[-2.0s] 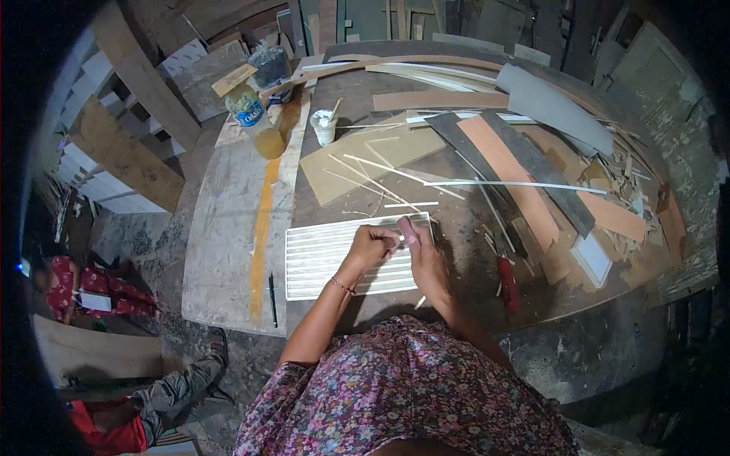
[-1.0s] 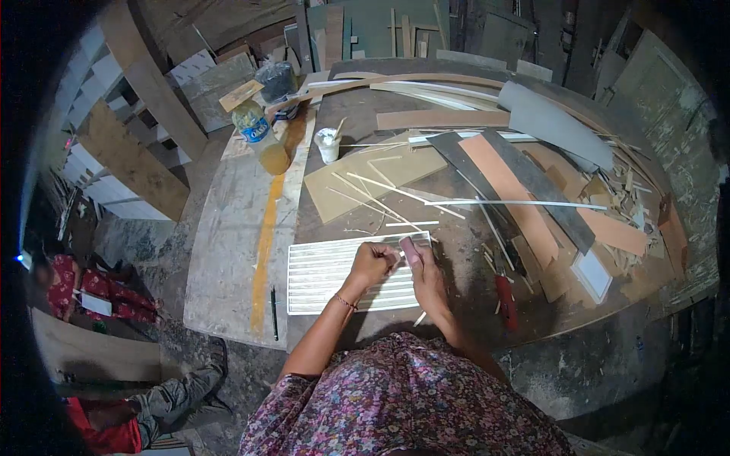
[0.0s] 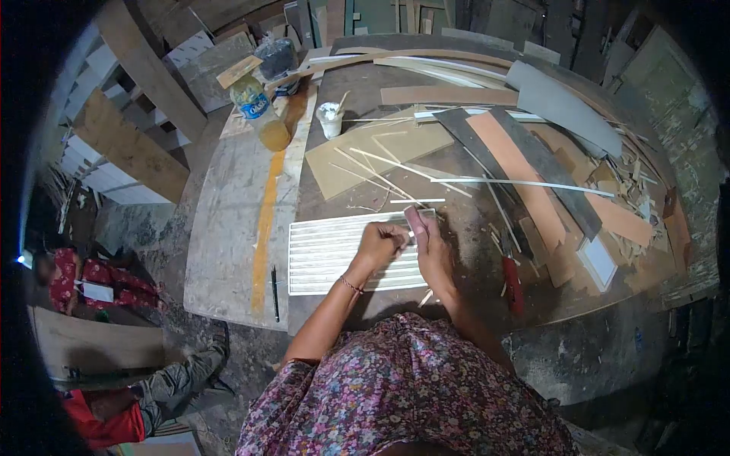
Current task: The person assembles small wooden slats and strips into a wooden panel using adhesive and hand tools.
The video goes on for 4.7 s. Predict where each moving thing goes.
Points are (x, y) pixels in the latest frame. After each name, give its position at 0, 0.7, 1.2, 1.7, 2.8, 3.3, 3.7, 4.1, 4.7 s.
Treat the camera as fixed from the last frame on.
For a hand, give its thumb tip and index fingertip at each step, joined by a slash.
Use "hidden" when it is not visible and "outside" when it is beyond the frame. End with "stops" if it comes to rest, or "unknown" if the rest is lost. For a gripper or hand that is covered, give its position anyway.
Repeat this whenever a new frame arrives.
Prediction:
maroon sanding block: (415, 222) (431, 213) (434, 209) (449, 192) (409, 223) (423, 207) (416, 222) (403, 234) (429, 201)
thin pale wooden strip: (409, 235) (406, 238) (408, 229) (401, 255) (393, 257) (403, 250) (401, 247) (393, 255) (403, 253)
left hand: (402, 237)/(408, 241) (404, 238)/(408, 238) (405, 232)/(407, 233) (398, 231)/(403, 219) (398, 245)/(407, 228) (403, 247)/(414, 233) (402, 246)/(414, 230) (399, 247)/(408, 235) (404, 248)/(415, 238)
right hand: (421, 227)/(421, 218) (416, 230)/(414, 223) (416, 227)/(418, 216) (427, 212)/(434, 197) (417, 234)/(411, 211) (430, 219)/(423, 196) (421, 231)/(414, 208) (411, 244)/(400, 223) (434, 218)/(428, 192)

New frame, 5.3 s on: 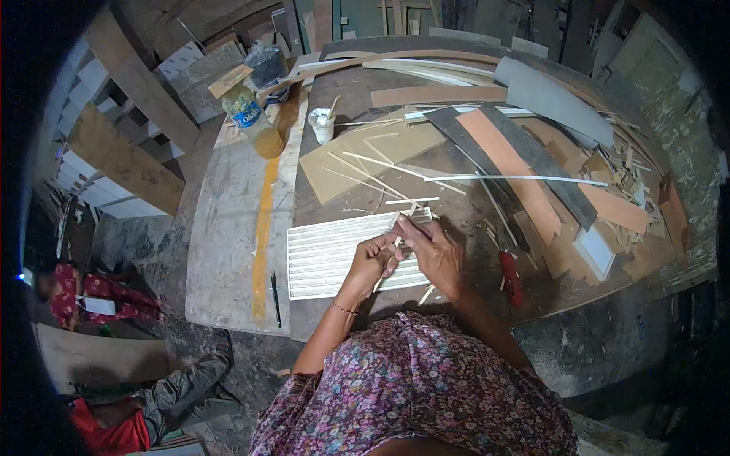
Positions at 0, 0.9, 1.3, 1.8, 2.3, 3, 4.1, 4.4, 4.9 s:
maroon sanding block: (406, 229) (442, 198) (445, 195) (449, 203) (448, 196) (400, 233) (414, 222) (407, 233) (432, 210)
right hand: (414, 238)/(406, 215) (446, 204)/(446, 183) (435, 204)/(430, 197) (426, 211)/(435, 199) (427, 205)/(437, 192) (408, 244)/(400, 221) (418, 233)/(413, 209) (413, 242)/(404, 221) (425, 227)/(432, 205)

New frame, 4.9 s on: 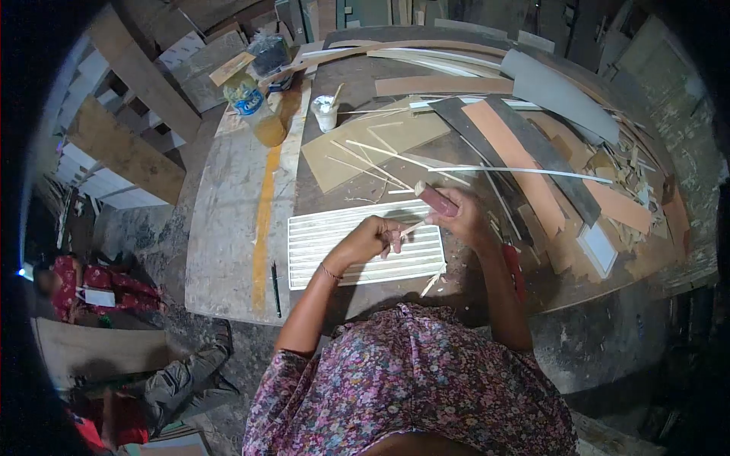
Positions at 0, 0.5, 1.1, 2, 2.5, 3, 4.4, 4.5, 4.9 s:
maroon sanding block: (437, 201) (446, 200) (420, 201) (429, 196) (437, 184) (430, 186) (415, 207) (428, 193) (426, 200)
thin pale wooden strip: (408, 230) (399, 184) (411, 205) (413, 215) (415, 218) (412, 217) (405, 218) (409, 219) (414, 222)
left hand: (389, 244)/(411, 236) (382, 196)/(364, 182) (410, 227)/(419, 214) (411, 234)/(422, 221) (410, 236)/(425, 219) (410, 232)/(415, 213) (402, 228)/(405, 212) (405, 233)/(408, 216) (411, 238)/(420, 219)
right hand: (429, 217)/(437, 196) (430, 209)/(437, 201) (427, 209)/(419, 185) (433, 209)/(427, 188) (441, 197)/(436, 176) (437, 201)/(428, 178) (423, 217)/(413, 196) (435, 206)/(426, 184) (432, 213)/(426, 190)

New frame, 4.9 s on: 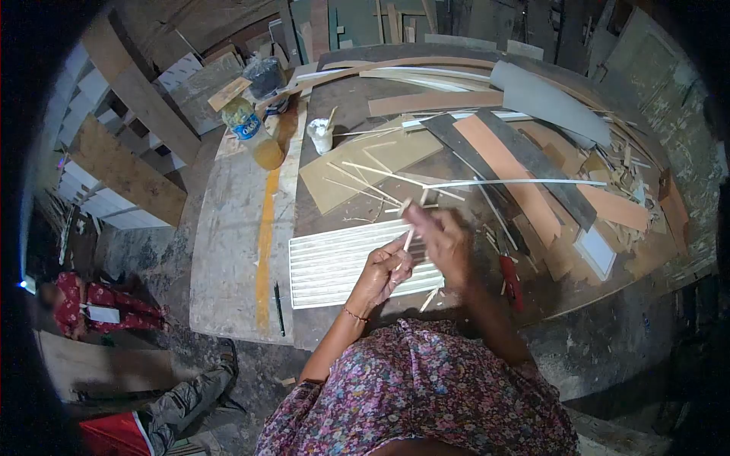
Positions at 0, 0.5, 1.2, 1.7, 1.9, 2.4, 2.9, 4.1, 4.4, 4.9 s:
maroon sanding block: (419, 218) (442, 186) (433, 198) (433, 210) (419, 225) (414, 217) (412, 224) (410, 224) (412, 224) (407, 242)
thin pale wooden strip: (408, 239) (418, 242) (409, 233) (399, 228) (401, 232) (399, 241) (391, 235) (391, 242) (397, 248) (374, 267)
left hand: (406, 254)/(415, 236) (410, 261)/(421, 241) (406, 237)/(411, 223) (401, 228)/(402, 222) (403, 231)/(404, 226) (399, 236)/(403, 230) (394, 233)/(397, 227) (394, 240)/(395, 236) (398, 244)/(398, 242) (389, 254)/(391, 252)
right hand: (425, 230)/(418, 208) (445, 195)/(444, 175) (418, 216)/(435, 181) (431, 221)/(436, 195) (426, 233)/(423, 209) (420, 225)/(420, 203) (418, 231)/(417, 210) (415, 232)/(414, 211) (417, 232)/(418, 211) (413, 250)/(413, 229)

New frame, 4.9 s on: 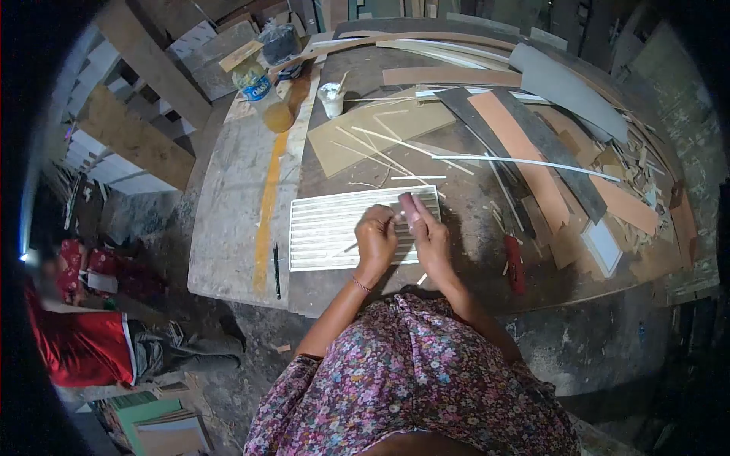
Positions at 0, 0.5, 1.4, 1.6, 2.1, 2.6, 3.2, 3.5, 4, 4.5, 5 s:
maroon sanding block: (411, 210) (416, 220) (486, 218) (486, 218) (486, 218) (486, 218) hidden hidden hidden hidden hidden
thin pale wooden strip: (374, 231) (370, 257) (381, 254) (367, 268) (307, 240) (297, 232) stops
left hand: (391, 219)/(393, 217) (401, 241)/(402, 235) (397, 232)/(394, 229) (382, 242)/(380, 243) (300, 271)/(294, 264) (293, 266)/(289, 263) (294, 267)/(291, 268) (293, 271)/(288, 269) (292, 273)/(289, 274) stops
right hand: (415, 216)/(417, 195) (422, 226)/(422, 204) (462, 220)/(464, 207) (394, 233)/(392, 224) (315, 198)/(316, 198) (300, 196)/(303, 194) (294, 198)/(298, 196) stops

